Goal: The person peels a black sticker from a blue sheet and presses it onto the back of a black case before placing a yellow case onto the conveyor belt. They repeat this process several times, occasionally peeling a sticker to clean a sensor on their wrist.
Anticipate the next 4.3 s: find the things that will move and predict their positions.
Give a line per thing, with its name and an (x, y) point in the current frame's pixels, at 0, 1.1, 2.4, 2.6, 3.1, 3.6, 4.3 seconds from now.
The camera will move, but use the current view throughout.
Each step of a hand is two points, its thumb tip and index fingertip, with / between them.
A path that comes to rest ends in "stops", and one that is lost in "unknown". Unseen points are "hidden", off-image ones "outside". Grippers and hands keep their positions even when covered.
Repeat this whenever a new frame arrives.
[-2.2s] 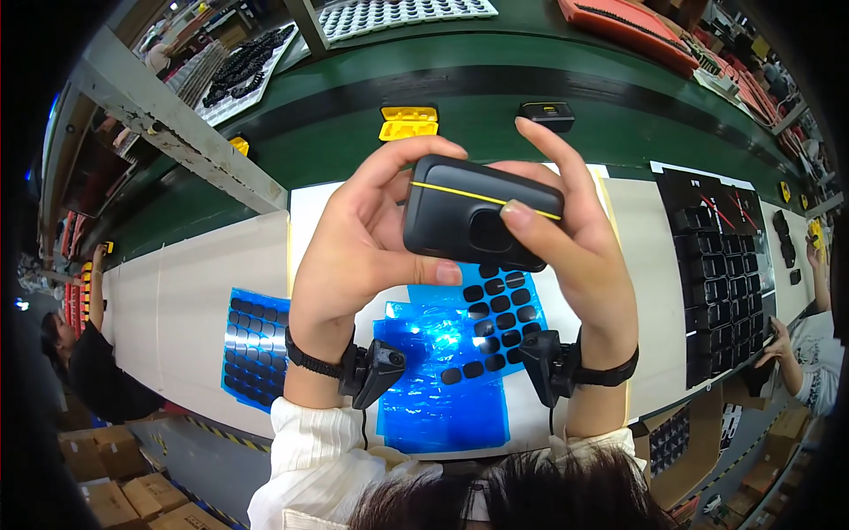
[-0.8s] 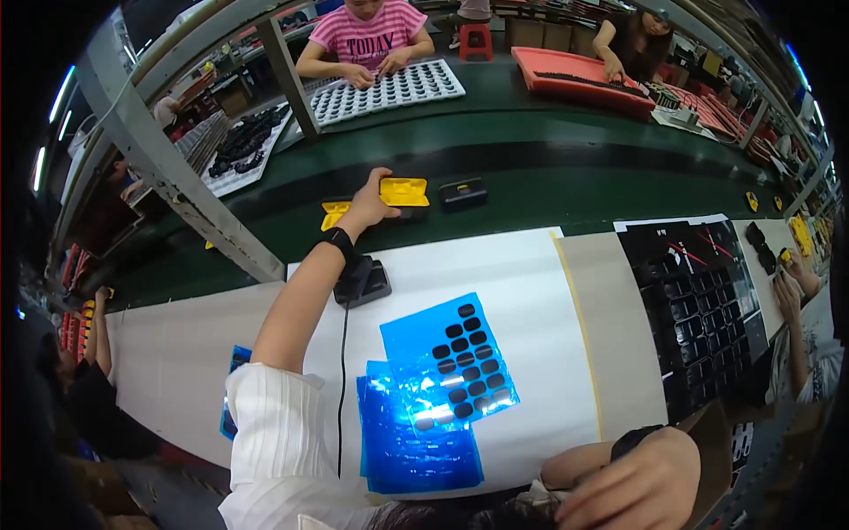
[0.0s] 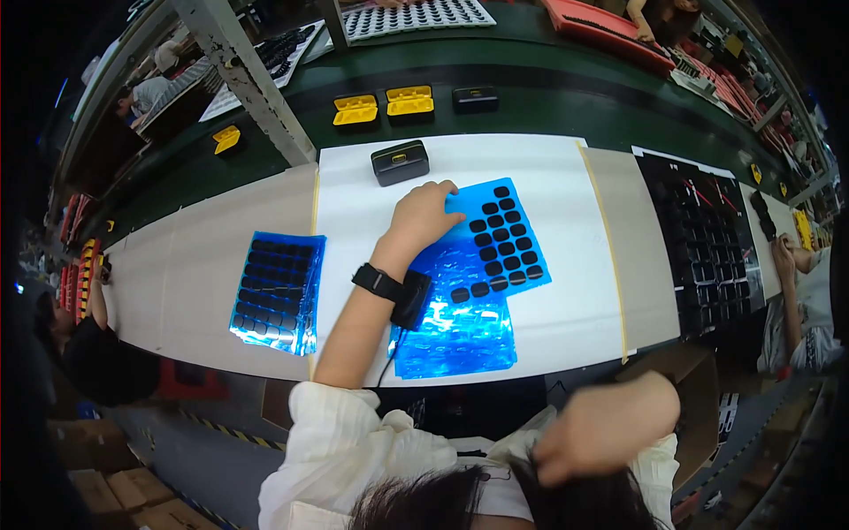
black case with yellow interior: (475, 101) (475, 101) (475, 101) (475, 101) (475, 101) (475, 101) (381, 97)
blue sheet of black stickers: (486, 244) (470, 230) (416, 195) (407, 182) (441, 201) (472, 253) (472, 253)
black oval sticker: hidden hidden (432, 228) (432, 227) (496, 186) (576, 138) (583, 138)
black oval sticker: (501, 192) (510, 223) (422, 182) (427, 191) (526, 133) (634, 83) (620, 73)
left hand: (463, 217)/(457, 193) (470, 242)/(451, 249) (440, 189)/(448, 187) (437, 196)/(441, 189) (467, 212)/(471, 215) (404, 200)/(380, 194) (379, 112)/(367, 86)
right hand: (574, 478)/(559, 475) (497, 250)/(485, 207) (435, 235)/(425, 189) (439, 232)/(420, 195) (468, 252)/(431, 229) (593, 145)/(629, 70) (586, 131)/(610, 70)

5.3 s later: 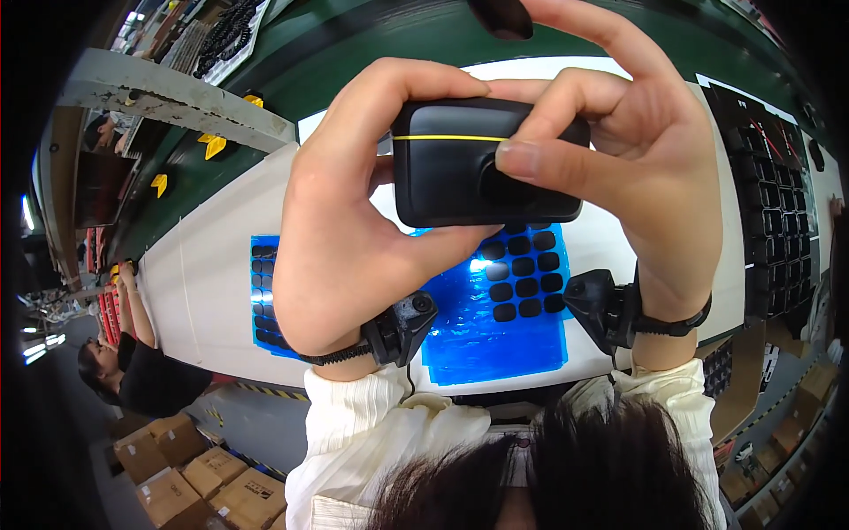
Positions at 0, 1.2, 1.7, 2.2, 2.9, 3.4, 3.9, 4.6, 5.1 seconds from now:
black case with yellow interior: (486, 162) (524, 181) hidden hidden (365, 9) (242, 82) stops
black case with yellow interior: (396, 118) (396, 118) (396, 118) (396, 118) (396, 118) (396, 118) (416, 106) (457, 153) (454, 150)
black oval sticker: (504, 179) (502, 176) (492, 212) hidden hidden hidden hidden hidden hidden
black oval sticker: (501, 16) (407, 12) outside outside (643, 33) (642, 53) (550, 110) (473, 163) (471, 159)
left hand: (483, 226)/(469, 84) (483, 221)/(439, 79) (483, 252)/(424, 90) (471, 169)/(412, 20) (368, 40)/outside (377, 105)/(350, 53) (411, 137)/(385, 75) (451, 199)/(435, 96) (453, 200)/(433, 92)
right hand: (536, 143)/(538, 17) (507, 166)/(463, 14) (544, 130)/outside (514, 113)/outside (650, 28)/(646, 2) (649, 46)/(651, 43) (563, 94)/(571, 89) (479, 151)/(489, 148) (475, 151)/(489, 146)

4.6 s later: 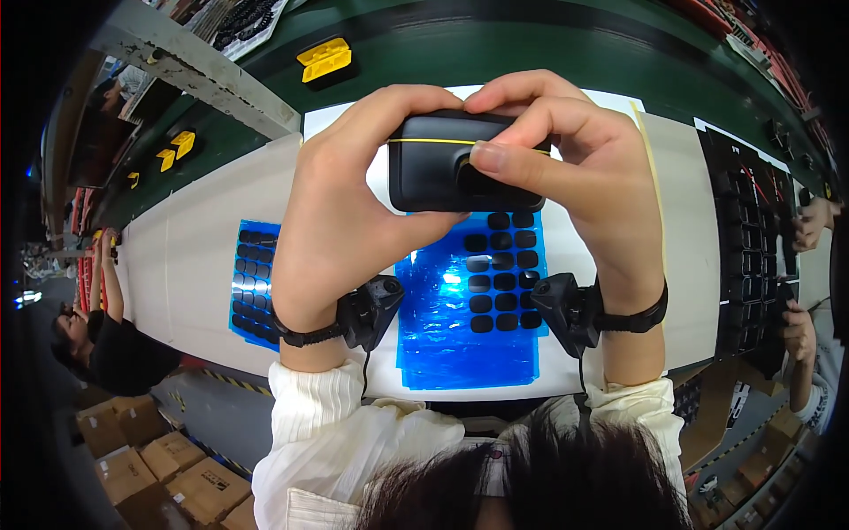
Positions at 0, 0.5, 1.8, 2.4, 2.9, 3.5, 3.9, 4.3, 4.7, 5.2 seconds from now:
black case with yellow interior: (464, 163) (462, 161) (463, 120) (416, 37) (388, 52) stops
left hand: (450, 206)/(452, 107) (452, 207)/(451, 103) (450, 159)/(429, 62) (406, 66)/(399, 12) (392, 103)/(380, 54) (389, 218)/(392, 199) (385, 212)/(391, 204) (373, 215)/(382, 207) stops
right hand: (487, 163)/(495, 162) (482, 163)/(495, 160) (493, 123)/(536, 26) (611, 81)/(610, 57) (537, 116)/(542, 92) (526, 190)/(517, 182) (535, 186)/(526, 177) (527, 188)/(519, 178) (527, 185)/(519, 176) (534, 183)/(525, 174)

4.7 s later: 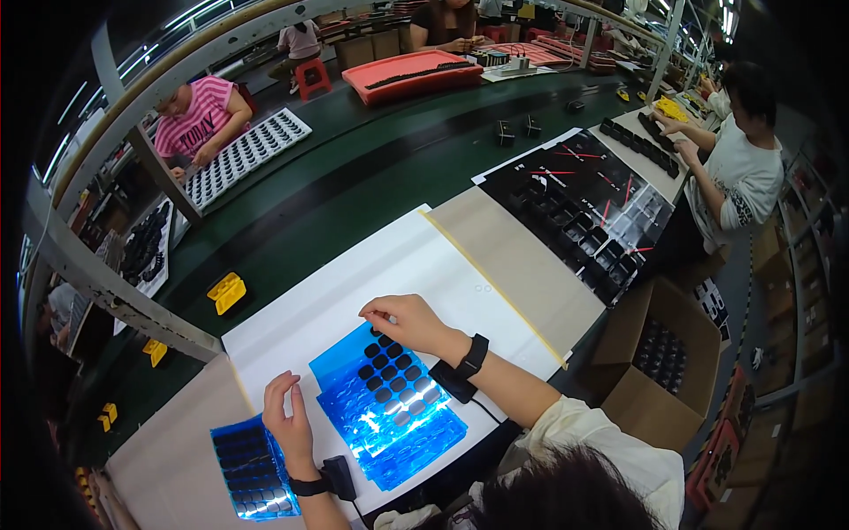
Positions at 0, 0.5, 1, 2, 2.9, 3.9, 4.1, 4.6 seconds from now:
blue sheet of black stickers: (375, 379) (375, 379) (375, 379) (377, 382) (356, 369) (349, 351) (349, 354) (355, 344)
black oval sticker: (377, 329) (377, 329) (377, 329) (377, 329) (371, 307) (367, 290) (367, 292) (375, 287)
left hand: (293, 386)/(297, 379) (296, 386)/(298, 380) (303, 384)/(303, 379) (373, 422)/(349, 376) (321, 381)/(280, 360) (321, 385)/(324, 389) (324, 383)/(327, 384) (346, 376)/(345, 373)
right hand: (371, 318)/(364, 316) (376, 314)/(369, 312) (386, 303)/(382, 301) (380, 300)/(386, 280) (380, 334)/(373, 326) unknown

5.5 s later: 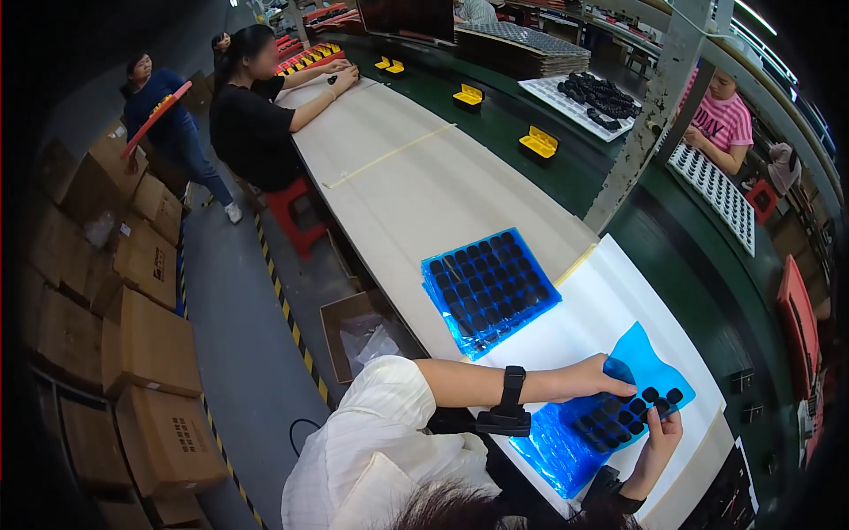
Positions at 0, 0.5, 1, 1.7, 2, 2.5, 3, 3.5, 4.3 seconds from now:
blue sheet of black stickers: (629, 391) (626, 391) (609, 396) (595, 403) (600, 402) (594, 399) (603, 389) (600, 402) (630, 419)
black oval sticker: (674, 395) (670, 385) (667, 383) (663, 380) (660, 379) (650, 384) (641, 388) (667, 417) (682, 377)
black oval sticker: hidden hidden hidden hidden hidden hidden hidden (581, 444) (617, 406)
black oval sticker: hidden hidden hidden hidden hidden hidden (451, 226) (451, 226) (491, 316)
left hand: (633, 392)/(636, 387) (633, 382)/(636, 384) (631, 374)/(637, 382) (623, 381)/(624, 386) (618, 375)/(618, 378) (612, 373)/(618, 376) (613, 376)/(622, 376) (617, 394)/(625, 387) (464, 344)/(501, 344)
right hand: (653, 409)/(657, 399) (654, 407)/(675, 388) (627, 404)/(633, 387) (616, 409)/(625, 398) (629, 416)/(656, 392) (601, 405)/(643, 373) (590, 410)/(638, 389) (593, 450)/(658, 415) (627, 417)/(681, 381)

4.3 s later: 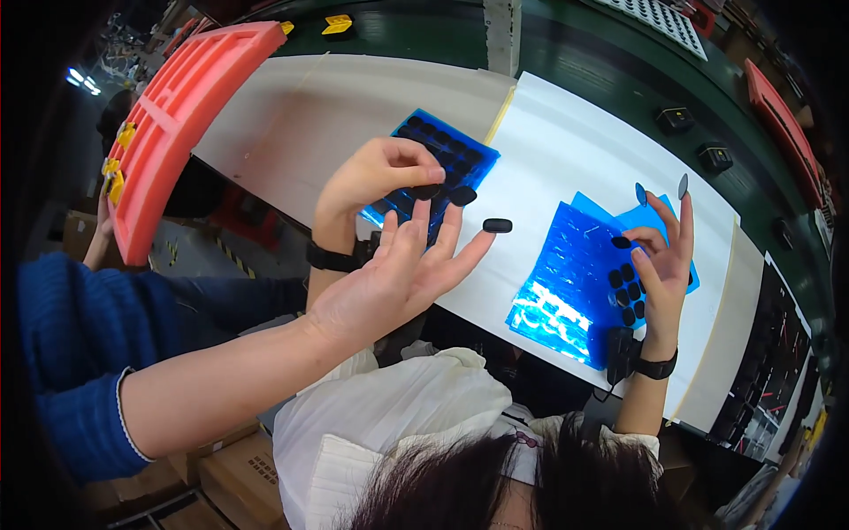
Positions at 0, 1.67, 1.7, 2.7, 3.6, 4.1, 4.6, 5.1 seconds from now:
black oval sticker: (683, 185) (683, 194) (671, 178) (742, 191) (721, 175) (723, 176) (732, 182) (753, 212)
black oval sticker: (641, 193) (645, 200) (628, 186) (712, 193) (707, 187) (710, 190) (720, 194) (734, 210)
black oval sticker: (621, 241) (618, 250) (603, 243) (676, 220) (678, 214) (680, 219) (690, 219) (705, 237)
black oval sticker: (426, 189) (491, 114) (468, 127) (563, 130) (643, 190) (633, 210) (622, 231) (622, 231)
black oval sticker: (462, 196) (470, 77) (459, 104) (618, 211) stops
black oval sticker: (497, 225) (497, 225) (497, 225) (543, 177) (618, 231) (629, 237) (640, 244) (640, 244)
left hand: (408, 231)/(450, 215) (421, 157)/(464, 147) (428, 156)/(468, 136) (538, 167)/(542, 81) (615, 226)/(649, 170) (611, 242)/(614, 233) (626, 211)/(634, 195) (537, 55)/(530, 42)
right hand: (637, 250)/(684, 193) (627, 260)/(681, 200) (624, 258)/(679, 196) (686, 219)/(736, 193) (674, 210)/(718, 183) (673, 213)/(719, 186) (685, 215)/(729, 190) (713, 234)/(749, 217)

